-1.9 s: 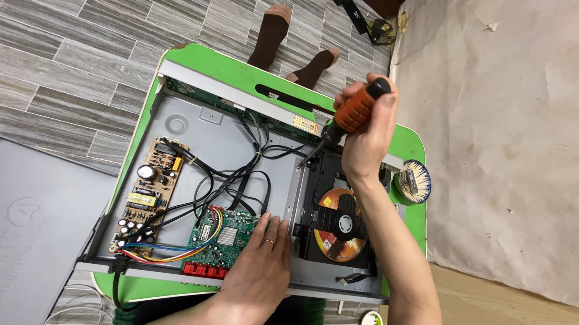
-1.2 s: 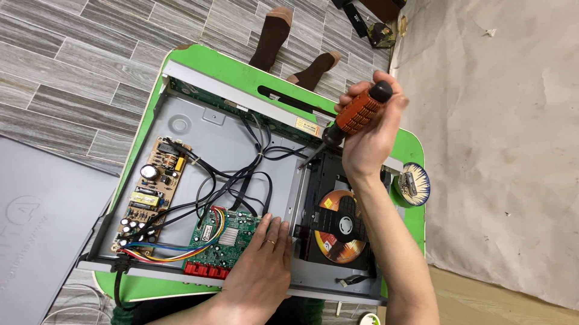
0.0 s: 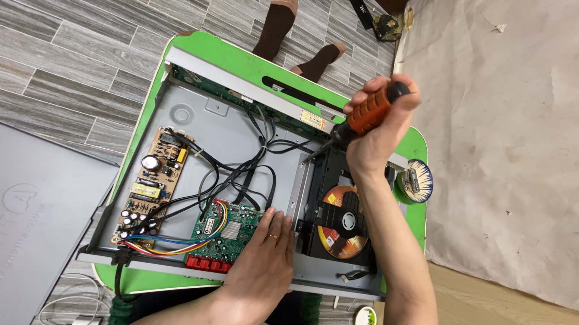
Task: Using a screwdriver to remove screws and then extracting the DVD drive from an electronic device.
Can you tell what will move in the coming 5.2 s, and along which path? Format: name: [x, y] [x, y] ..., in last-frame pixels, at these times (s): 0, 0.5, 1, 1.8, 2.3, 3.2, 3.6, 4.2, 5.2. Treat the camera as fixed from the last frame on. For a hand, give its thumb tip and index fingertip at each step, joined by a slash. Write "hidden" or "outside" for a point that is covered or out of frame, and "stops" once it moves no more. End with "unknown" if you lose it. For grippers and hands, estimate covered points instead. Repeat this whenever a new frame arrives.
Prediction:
orange and black screwdriver: [360, 119] [365, 117] [410, 160] [438, 261] [371, 316] [480, 203] [475, 201] [371, 126] [370, 125]
left hand: [292, 265]/[295, 230] [293, 265]/[295, 230] [320, 255]/[304, 225] [317, 277]/[316, 241] [323, 300]/[333, 238] [312, 306]/[324, 237] [308, 267]/[321, 234] [310, 276]/[319, 251] [308, 276]/[319, 251]
right hand: [416, 102]/[392, 82] [415, 87]/[391, 84] [486, 121]/[449, 118] [382, 303]/[369, 279] [357, 312]/[334, 298] [493, 166]/[494, 163] outside/[561, 176] [419, 89]/[408, 97] [425, 89]/[408, 97]

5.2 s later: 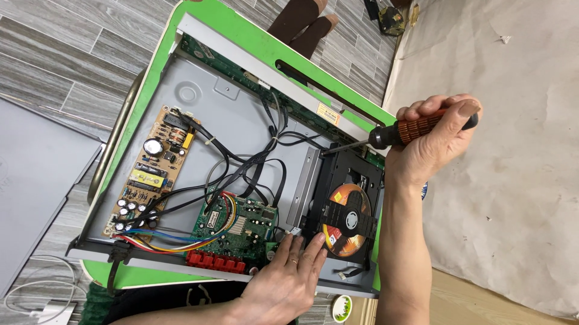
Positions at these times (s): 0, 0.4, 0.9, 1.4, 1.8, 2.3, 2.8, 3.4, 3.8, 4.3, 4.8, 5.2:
right hand: [472, 104]/[445, 108] [462, 107]/[442, 109] [447, 121]/[435, 118] [434, 117]/[438, 117] [422, 126]/[450, 121] [469, 134]/[443, 119] [469, 130]/[450, 117] [468, 115]/[445, 102] [493, 112]/[453, 111] [441, 115]/[441, 115] [416, 116]/[438, 95] [428, 125]/[439, 103]

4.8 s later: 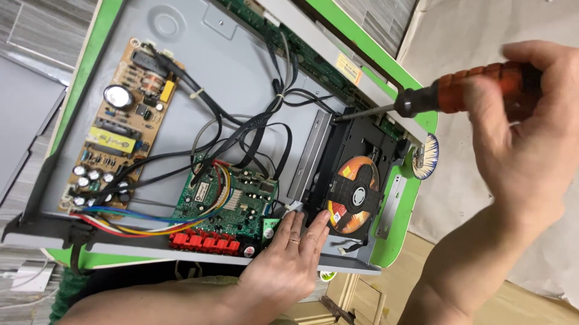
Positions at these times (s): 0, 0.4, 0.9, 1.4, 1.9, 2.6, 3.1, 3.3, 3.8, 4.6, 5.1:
orange and black screwdriver: [445, 95] [442, 100] [446, 93] [450, 102] [447, 101] [447, 109] [451, 110] [458, 108] [454, 114] [449, 113] [445, 119]
right hand: [476, 82]/[514, 54] [487, 95]/[512, 66] [489, 100]/[521, 60] [497, 96]/[517, 71] [483, 91]/[519, 68] [483, 116]/[518, 83] [491, 124]/[541, 93] [507, 128]/[540, 95] [511, 126]/[520, 104] [502, 121]/[535, 96] [513, 126]/[528, 108]

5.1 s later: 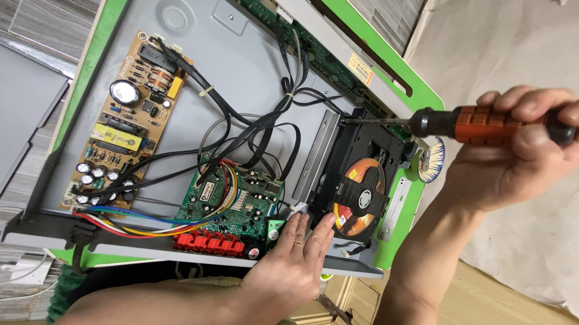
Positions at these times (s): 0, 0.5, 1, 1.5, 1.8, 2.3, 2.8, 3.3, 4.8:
orange and black screwdriver: [461, 125] [465, 111] [466, 117] [456, 140] [457, 124] [466, 104] [485, 112] [526, 158] [352, 118]
right hand: [535, 134]/[551, 116] [578, 112]/[560, 83] outside/[557, 91] [573, 155]/[549, 130] [578, 135]/[545, 110] outside/[550, 80] outside/[573, 94] [567, 162]/[562, 159] [270, 134]/[277, 146]

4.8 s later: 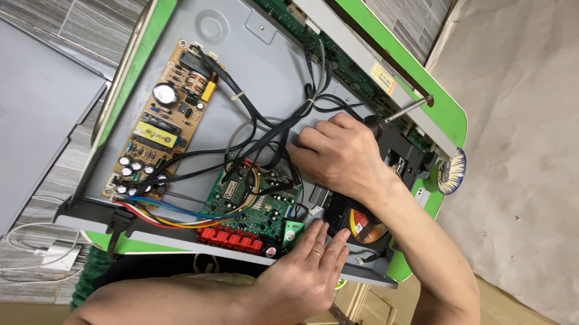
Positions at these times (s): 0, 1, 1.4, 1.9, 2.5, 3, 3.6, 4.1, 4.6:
orange and black screwdriver: [373, 126] [540, 192] [525, 204] [494, 229] [495, 222] [493, 219] [482, 236] [473, 240] [471, 236]
left hand: [335, 271]/[348, 246] [346, 267]/[357, 238] [346, 250]/[355, 216] [345, 249]/[356, 212] [341, 245]/[357, 213] [341, 244]/[357, 211] [342, 246]/[355, 213] [347, 247]/[356, 215] [347, 254]/[355, 217]
right hand: [291, 138]/[298, 150] [533, 178]/[528, 179] unknown

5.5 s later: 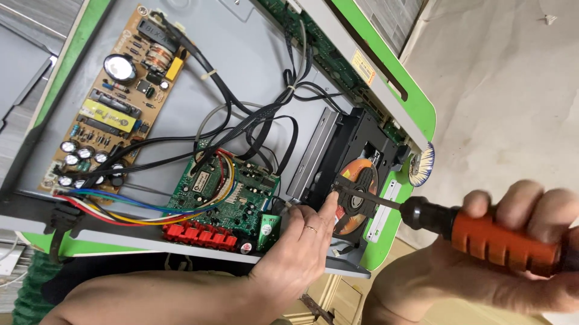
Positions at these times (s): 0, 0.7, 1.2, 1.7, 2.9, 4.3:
orange and black screwdriver: [457, 226] [458, 224] [453, 231] [443, 241] [458, 216] [451, 240]
left hand: [327, 240]/[333, 207] [324, 246]/[331, 210] [323, 248]/[334, 211] [325, 245]/[333, 214] [324, 250]/[335, 215] [327, 249]/[334, 220]
right hand: outside/[546, 250] outside/[547, 246] outside/[552, 249] outside/[541, 280] outside/[567, 228] [573, 315]/[532, 267]

